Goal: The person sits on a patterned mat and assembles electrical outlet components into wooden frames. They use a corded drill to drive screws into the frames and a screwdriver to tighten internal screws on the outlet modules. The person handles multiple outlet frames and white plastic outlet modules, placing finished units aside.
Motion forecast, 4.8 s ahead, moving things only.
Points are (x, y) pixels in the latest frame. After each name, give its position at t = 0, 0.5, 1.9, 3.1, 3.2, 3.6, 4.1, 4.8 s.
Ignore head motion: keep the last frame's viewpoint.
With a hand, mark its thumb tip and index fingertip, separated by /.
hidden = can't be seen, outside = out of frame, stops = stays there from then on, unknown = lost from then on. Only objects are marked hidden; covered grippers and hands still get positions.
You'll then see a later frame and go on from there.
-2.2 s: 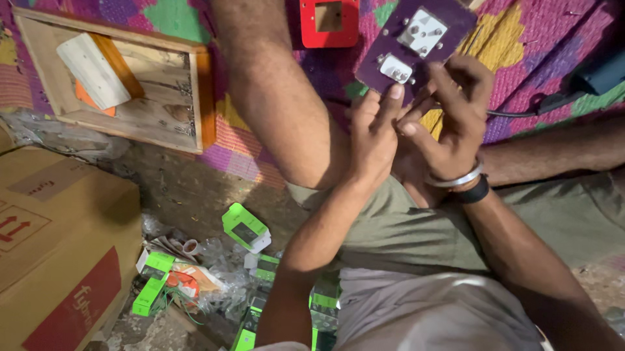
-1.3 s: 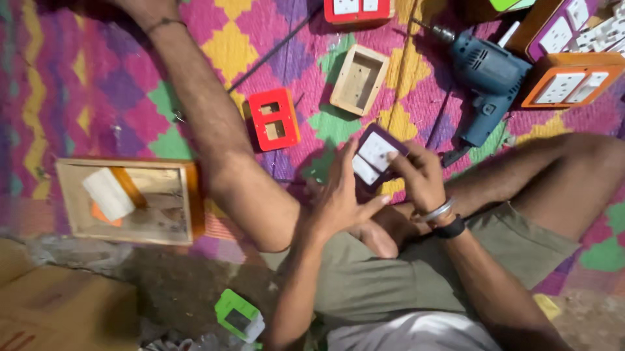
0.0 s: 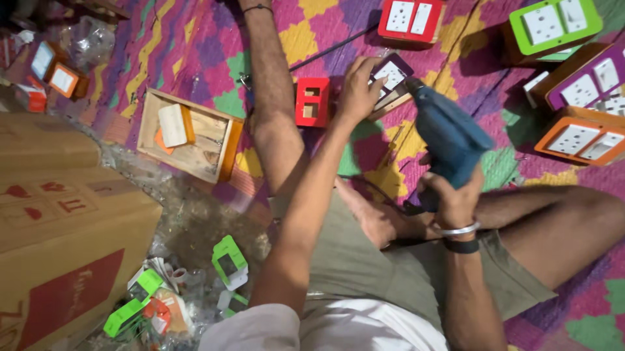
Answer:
purple outlet faceplate with white modules: (389, 79) (391, 78) (389, 80) (389, 83) (389, 80) (389, 64) (382, 86) (387, 89)
blue corded drill: (449, 137) (429, 134) (430, 132) (431, 140) (453, 141) (490, 139) (473, 138) (472, 138)
left hand: (385, 82)/(380, 63) (383, 79)/(381, 63) (378, 92)/(378, 65) (375, 98)/(373, 77) (384, 84)/(380, 56) (384, 74)/(380, 53) (380, 97)/(374, 70) (383, 97)/(384, 74)
right hand: (429, 175)/(444, 150) (413, 172)/(434, 142) (413, 171)/(432, 144) (415, 175)/(430, 151) (430, 173)/(444, 150) (458, 170)/(473, 144) (448, 173)/(454, 144) (445, 176)/(451, 147)

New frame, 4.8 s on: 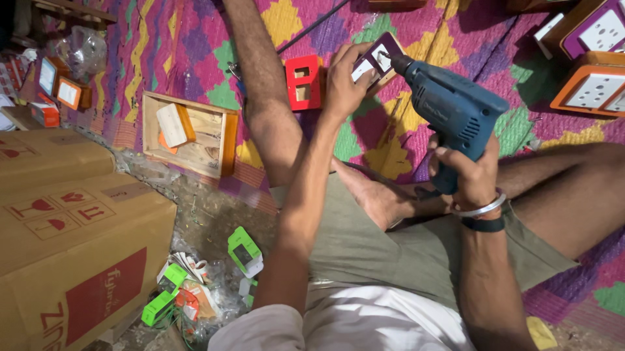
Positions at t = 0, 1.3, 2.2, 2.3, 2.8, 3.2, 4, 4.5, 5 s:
purple outlet faceplate with white modules: (374, 61) (372, 63) (377, 68) (379, 72) (371, 72) (365, 73) (370, 74) (368, 73) (382, 134)
blue corded drill: (454, 109) (438, 115) (484, 108) (494, 110) (486, 109) (470, 107) (457, 107) (456, 108) (497, 97)
left hand: (371, 71)/(368, 45) (361, 79)/(354, 60) (372, 76)/(366, 53) (379, 75)/(374, 53) (373, 74)/(373, 53) (365, 73)/(362, 57) (372, 74)/(368, 61) (368, 73)/(364, 59) (376, 138)/(369, 116)
right hand: (440, 151)/(445, 117) (431, 158)/(427, 123) (461, 149)/(470, 114) (472, 145)/(483, 110) (475, 146)/(473, 112) (464, 152)/(457, 120) (448, 150)/(443, 117) (448, 152)/(446, 118) (507, 133)/(487, 118)

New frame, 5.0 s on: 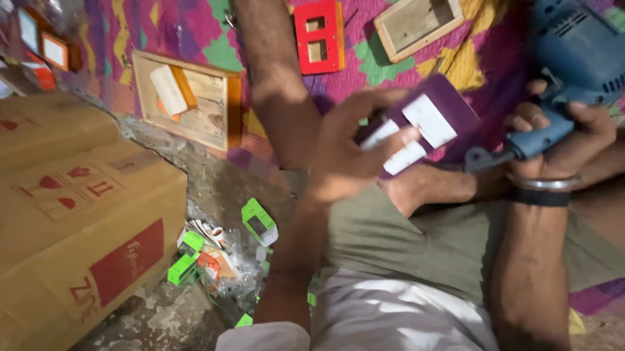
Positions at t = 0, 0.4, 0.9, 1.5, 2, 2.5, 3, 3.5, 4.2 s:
purple outlet faceplate with white modules: (418, 129) (413, 175) (404, 171) (433, 141) (461, 157) (473, 150) (475, 146) (484, 149) (453, 155)
blue corded drill: (576, 59) (563, 62) stops
left hand: (409, 134)/(401, 103) (410, 186)/(404, 146) (404, 177)/(396, 140) (446, 184)/(446, 153) (476, 167)/(466, 152) (471, 175)/(461, 169) (456, 176)/(457, 152) (464, 156)/(463, 141) (456, 138)/(443, 116)
right hand: (580, 109)/(555, 86) (576, 89)/(551, 74) (565, 82)/(548, 78) (478, 149)/(442, 89) (529, 161)/(462, 101) (523, 179)/(468, 107) (477, 184)/(474, 92) (486, 188)/(499, 87) (505, 128)/(446, 102)

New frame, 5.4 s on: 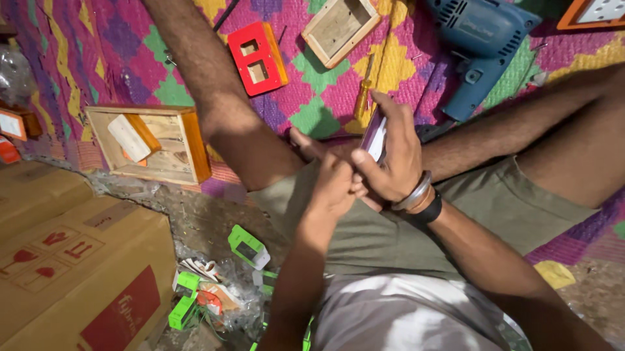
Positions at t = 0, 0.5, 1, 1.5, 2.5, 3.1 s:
left hand: (356, 142)/(364, 154) (333, 122)/(338, 120) (346, 117)/(360, 120) (347, 118)/(360, 120) (357, 114)/(368, 118) (345, 110)/(364, 105)
right hand: (361, 148)/(383, 97) (410, 104)/(368, 114) (384, 123)/(387, 109) (383, 118)/(389, 103) (402, 114)/(406, 117) (396, 118)/(398, 110)

